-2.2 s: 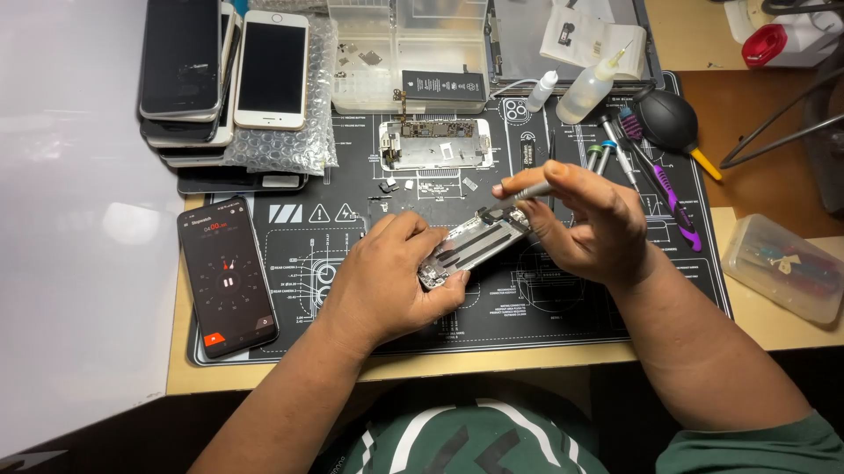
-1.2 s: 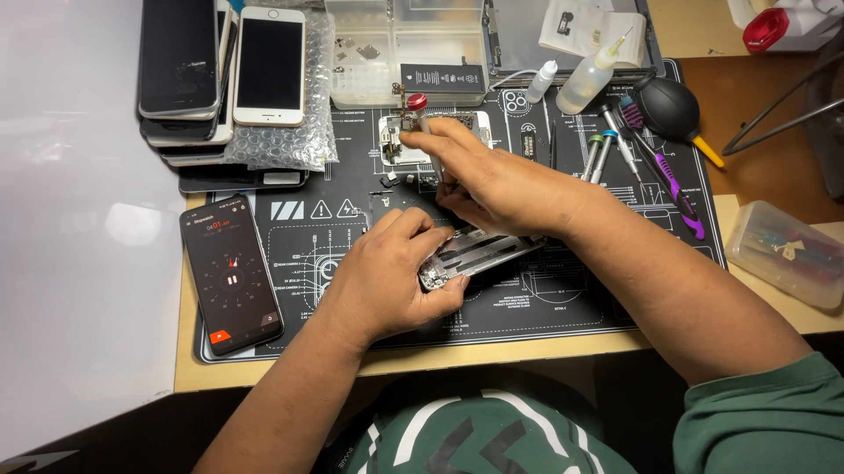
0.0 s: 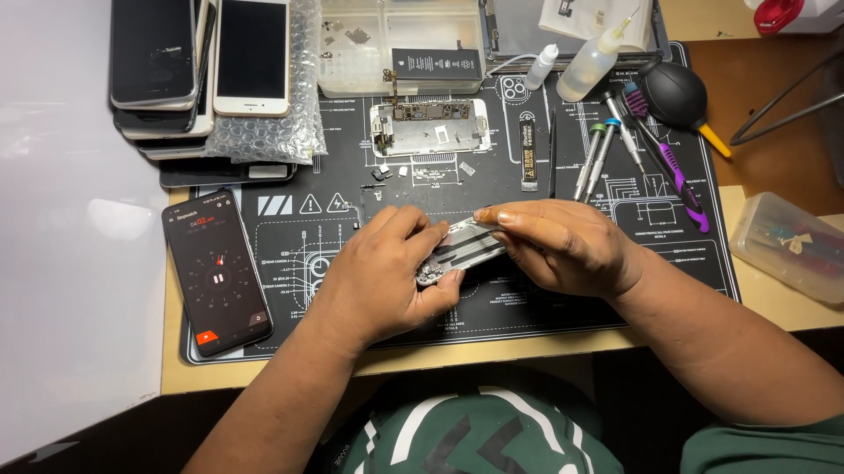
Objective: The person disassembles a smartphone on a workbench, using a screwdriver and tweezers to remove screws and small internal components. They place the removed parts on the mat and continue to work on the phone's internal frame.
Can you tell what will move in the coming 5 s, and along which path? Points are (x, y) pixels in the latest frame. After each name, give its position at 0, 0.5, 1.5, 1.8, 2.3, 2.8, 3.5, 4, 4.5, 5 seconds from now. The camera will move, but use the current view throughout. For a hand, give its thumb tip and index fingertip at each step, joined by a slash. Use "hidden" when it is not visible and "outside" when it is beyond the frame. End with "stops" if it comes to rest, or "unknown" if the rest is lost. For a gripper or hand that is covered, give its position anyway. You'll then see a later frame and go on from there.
red-capped precision screwdriver: hidden hidden (505, 243) (496, 241) (498, 243) (492, 246) (485, 232) (420, 154) (405, 158) (573, 163)
left hand: (463, 278)/(443, 232) (462, 279)/(444, 233) (463, 277)/(444, 231) (464, 276)/(445, 232) (463, 278)/(443, 232) (463, 278)/(443, 232) (463, 284)/(443, 233) (462, 302)/(440, 237) (461, 301)/(440, 235) (454, 302)/(443, 236)
right hand: (494, 233)/(494, 219) (493, 233)/(490, 218) (508, 253)/(483, 261) (504, 250)/(488, 256) (508, 245)/(493, 252) (501, 259)/(487, 264) (507, 227)/(508, 223) (460, 182)/(430, 133) (453, 190)/(414, 121) (582, 136)/(576, 120)

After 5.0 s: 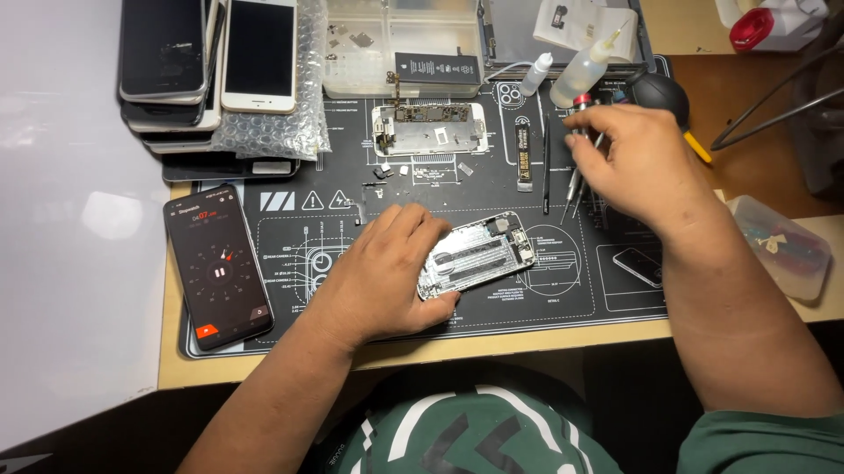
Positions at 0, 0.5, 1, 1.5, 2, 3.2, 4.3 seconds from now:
black tweezers: (546, 154) (546, 154) (567, 143) (580, 174) (528, 178) stops
left hand: (454, 297)/(444, 233) (464, 301)/(444, 231) (458, 292)/(439, 213) (452, 295)/(441, 210) (452, 296)/(442, 213) (453, 296)/(443, 219) (452, 295)/(444, 221)
right hand: (576, 139)/(570, 125) (552, 142)/(561, 146) (568, 129)/(574, 133) (543, 179)/(530, 161) (506, 206)/(491, 197) (499, 212)/(489, 204) (501, 210)/(492, 203)

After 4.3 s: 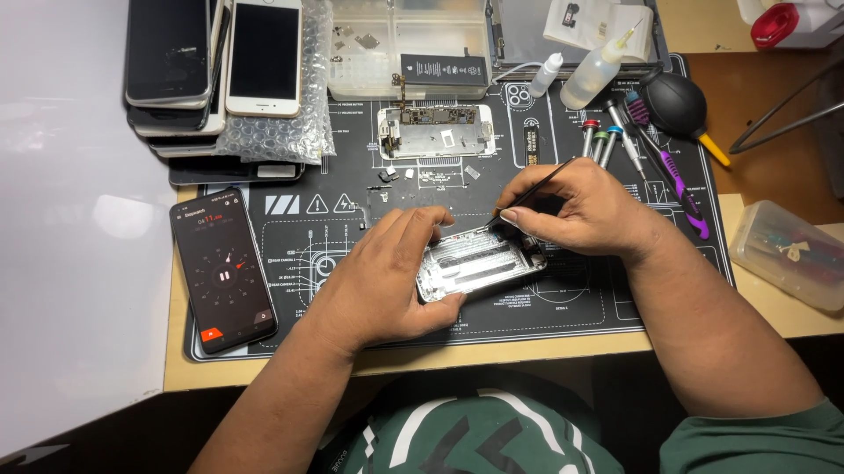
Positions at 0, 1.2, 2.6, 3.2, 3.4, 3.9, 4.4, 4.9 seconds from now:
black tweezers: (533, 188) (499, 203) (568, 130) (590, 143) (585, 151) (579, 158) stops
left hand: (457, 302)/(449, 226) (456, 303)/(437, 248) (461, 315)/(449, 227) (454, 294)/(436, 209) (453, 297)/(436, 208) (452, 309)/(447, 228) (452, 304)/(462, 233) (443, 302)/(460, 222)
right hand: (507, 216)/(498, 208) (474, 209)/(467, 198) (555, 161)/(563, 130) (603, 167)/(604, 164) (587, 170)/(586, 160) (569, 163)/(577, 149) (579, 142)/(605, 153) (571, 144)/(589, 153)

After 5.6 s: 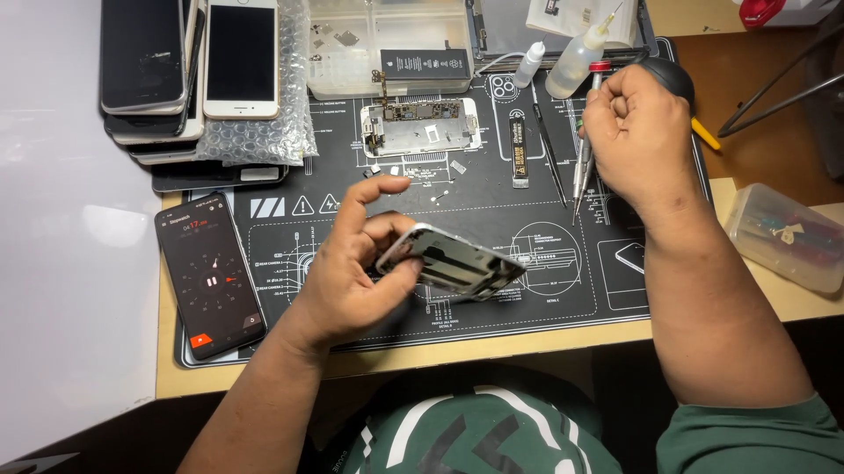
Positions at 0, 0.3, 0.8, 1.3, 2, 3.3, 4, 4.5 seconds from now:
silver phone rear housing: (451, 263) (435, 266) (435, 288) (432, 286) (416, 291) stops
red-capped precision screwdriver: (588, 136) (598, 135) (654, 98) (613, 128) hidden (424, 300) (412, 290) (418, 284)
left hand: (415, 265)/(407, 189) (410, 244)/(393, 179) (452, 269)/(451, 205) (442, 344)/(400, 254) (423, 322)/(398, 272) (422, 323)/(401, 276) stops
right hand: (599, 93)/(601, 109) (592, 102)/(595, 115) (584, 112)/(610, 77) (546, 149)/(570, 77) (457, 260)/(438, 251) (448, 313)/(422, 328) (457, 307)/(424, 317) (447, 301)/(424, 300)

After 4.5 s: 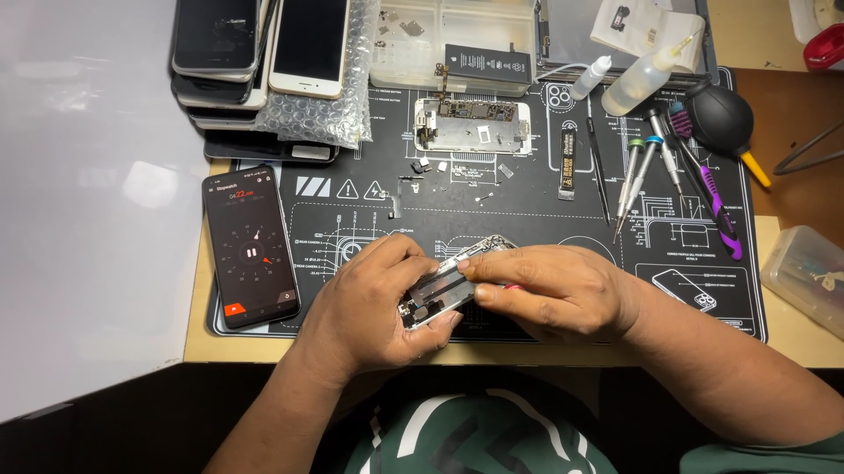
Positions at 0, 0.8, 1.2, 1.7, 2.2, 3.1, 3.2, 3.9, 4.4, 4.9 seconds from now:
silver phone rear housing: (454, 283) (466, 290) (464, 294) (467, 296) (466, 292) (466, 281) (464, 281) (455, 282) stops
red-capped precision screwdriver: (496, 279) (547, 188) (521, 120) (476, 137) (589, 114) (606, 128) (581, 170) hidden hidden (506, 273)
left hand: (459, 323)/(438, 273) (461, 333)/(444, 266) (458, 341)/(456, 261) (457, 339)/(459, 261) (458, 334)/(456, 262) (457, 312)/(443, 251) (450, 309)/(444, 260) (456, 313)/(438, 267) (458, 312)/(438, 268) (456, 302)/(440, 276)
right hand: (496, 300)/(474, 296) (532, 212)/(516, 205) (501, 162)/(504, 93) (472, 181)/(450, 106) (555, 158)/(578, 72) (602, 149)/(589, 112) (566, 193)/(565, 166) (511, 254)/(493, 242) (510, 260)/(491, 251) (524, 294)/(488, 304)

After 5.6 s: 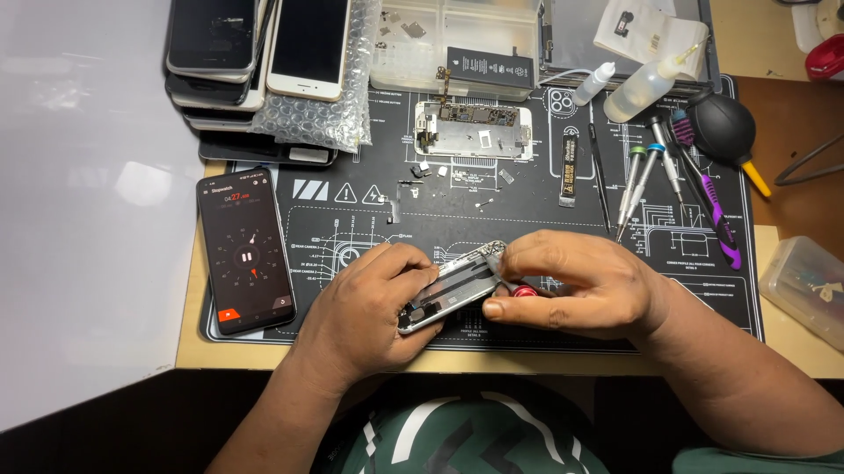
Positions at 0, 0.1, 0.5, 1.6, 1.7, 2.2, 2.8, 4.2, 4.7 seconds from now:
red-capped precision screwdriver: (510, 280) (511, 274) (510, 276) (584, 130) (578, 131) (600, 121) (521, 239) (516, 271) (516, 276)
left hand: (455, 307)/(436, 287) (454, 307)/(438, 286) (455, 310)/(436, 287) (439, 317)/(438, 279) (440, 318)/(437, 278) (442, 321)/(437, 278) (452, 313)/(438, 282) stops
right hand: (509, 294)/(491, 309) (514, 292)/(488, 293) (505, 291)/(492, 296) (558, 168)/(565, 113) (553, 174)/(563, 107) (582, 157)/(587, 98) (506, 246)/(513, 214) (527, 287)/(513, 297) (518, 290)/(507, 303)

